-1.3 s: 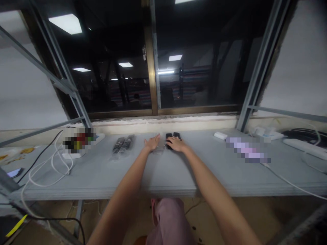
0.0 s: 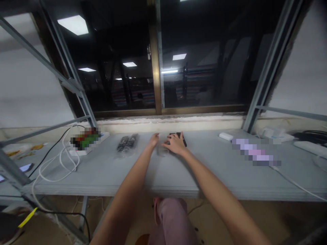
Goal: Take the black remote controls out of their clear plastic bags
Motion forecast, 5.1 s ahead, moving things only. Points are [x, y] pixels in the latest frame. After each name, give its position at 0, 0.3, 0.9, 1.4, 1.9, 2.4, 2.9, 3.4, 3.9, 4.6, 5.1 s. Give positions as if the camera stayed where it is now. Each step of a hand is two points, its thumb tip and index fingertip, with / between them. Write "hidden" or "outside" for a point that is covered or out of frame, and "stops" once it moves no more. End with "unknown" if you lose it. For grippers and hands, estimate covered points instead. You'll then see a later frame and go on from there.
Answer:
clear plastic bag: [162, 145] [162, 144] [162, 139] [155, 134] [153, 135] [151, 136] [153, 134] [160, 135] [164, 136] [164, 139] [160, 142]
left hand: [158, 137]/[160, 133] [157, 140]/[159, 136] [160, 130]/[162, 132] [152, 132]/[151, 128] [148, 132]/[147, 129] [146, 132]/[145, 130] [148, 128]/[151, 129] [162, 133]/[161, 131] [166, 138]/[165, 134] [166, 141]/[167, 134] [160, 144]/[160, 136]
right hand: [162, 143]/[164, 144] [164, 147]/[164, 148] [163, 136]/[161, 137] [164, 140]/[165, 133] [166, 139]/[163, 140] [162, 142]/[161, 138] [167, 136]/[165, 136] [166, 137]/[166, 138] [171, 135]/[170, 134] [168, 139]/[164, 131] [169, 142]/[168, 137]

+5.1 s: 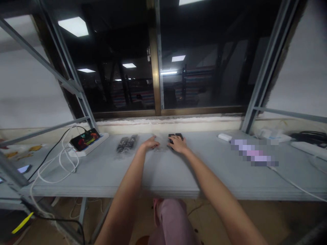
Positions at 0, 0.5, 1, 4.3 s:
right hand: [169, 143]/[168, 138] [167, 143]/[166, 139] [165, 145]/[165, 145] unknown

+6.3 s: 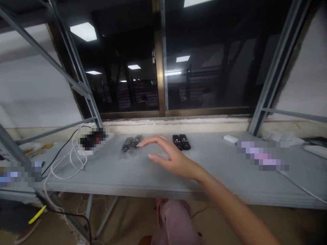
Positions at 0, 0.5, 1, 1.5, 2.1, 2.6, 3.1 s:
black remote control: [136, 142] [138, 141] [139, 140] [148, 134] [158, 132] [161, 131] [166, 131]
clear plastic bag: [135, 146] [137, 144] [138, 142] [148, 137] [162, 132] [163, 132] [167, 132]
right hand: [151, 157]/[141, 150] [171, 140]/[168, 138] [167, 142]/[165, 142] [168, 140]/[164, 140] [166, 138]/[164, 137] [170, 135]/[169, 134] [171, 136]/[167, 133]

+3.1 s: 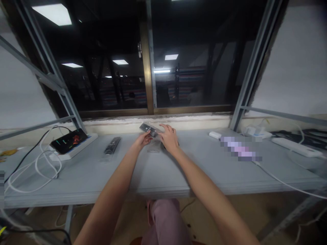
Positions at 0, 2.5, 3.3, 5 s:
black remote control: [151, 131] [182, 128] [181, 138] [179, 139]
clear plastic bag: [152, 131] [152, 141] [153, 145] [154, 146]
left hand: [151, 131]/[151, 134] [147, 136]/[146, 133] [157, 138]/[154, 138] [156, 141]/[151, 134]
right hand: [159, 135]/[155, 132] [181, 123]/[180, 126] [184, 137]/[182, 135] [177, 138]/[180, 136]

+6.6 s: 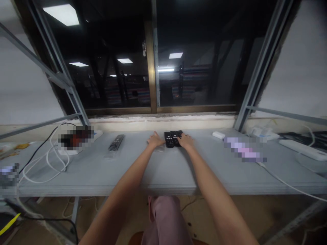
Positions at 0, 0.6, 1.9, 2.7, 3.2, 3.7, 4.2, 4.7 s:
black remote control: [117, 142] [117, 142] [132, 133] [148, 132] [154, 127] [156, 127] [149, 131] [151, 130]
clear plastic bag: [115, 146] [115, 146] [134, 136] [149, 135] [154, 131] [156, 131] [150, 134] [151, 135]
left hand: [165, 142]/[155, 131] [165, 141]/[155, 131] [135, 128]/[135, 129] [143, 130]/[148, 127] [150, 127]/[154, 126] [151, 128]/[154, 127] [143, 133]/[145, 130] [145, 132]/[146, 128]
right hand: [178, 137]/[182, 135] [178, 137]/[181, 136] [179, 135]/[182, 134] [155, 141]/[155, 141] [159, 138]/[154, 135] [160, 138]/[154, 136] [162, 135]/[160, 136] [159, 138]/[158, 137]

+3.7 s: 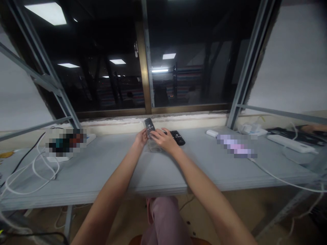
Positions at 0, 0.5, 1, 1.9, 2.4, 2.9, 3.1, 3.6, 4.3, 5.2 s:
black remote control: [151, 129] [145, 132] [146, 132] [149, 131] [155, 133] [163, 124] [167, 122] [172, 122] [182, 124] [185, 136]
clear plastic bag: [151, 133] [146, 136] [146, 136] [148, 135] [142, 133] [137, 132] [135, 132] [150, 135] [152, 146] [154, 146]
left hand: [146, 129]/[149, 128] [139, 134]/[140, 131] [140, 134]/[142, 130] [143, 133]/[144, 131] unknown
right hand: [155, 139]/[149, 137] [158, 136]/[156, 138] [154, 139]/[153, 138] [156, 138]/[151, 136] [155, 136]/[153, 131] [174, 120]/[173, 119] [174, 120]/[175, 120] [174, 122]/[176, 122] [185, 126]/[186, 126] [185, 138]/[186, 135]

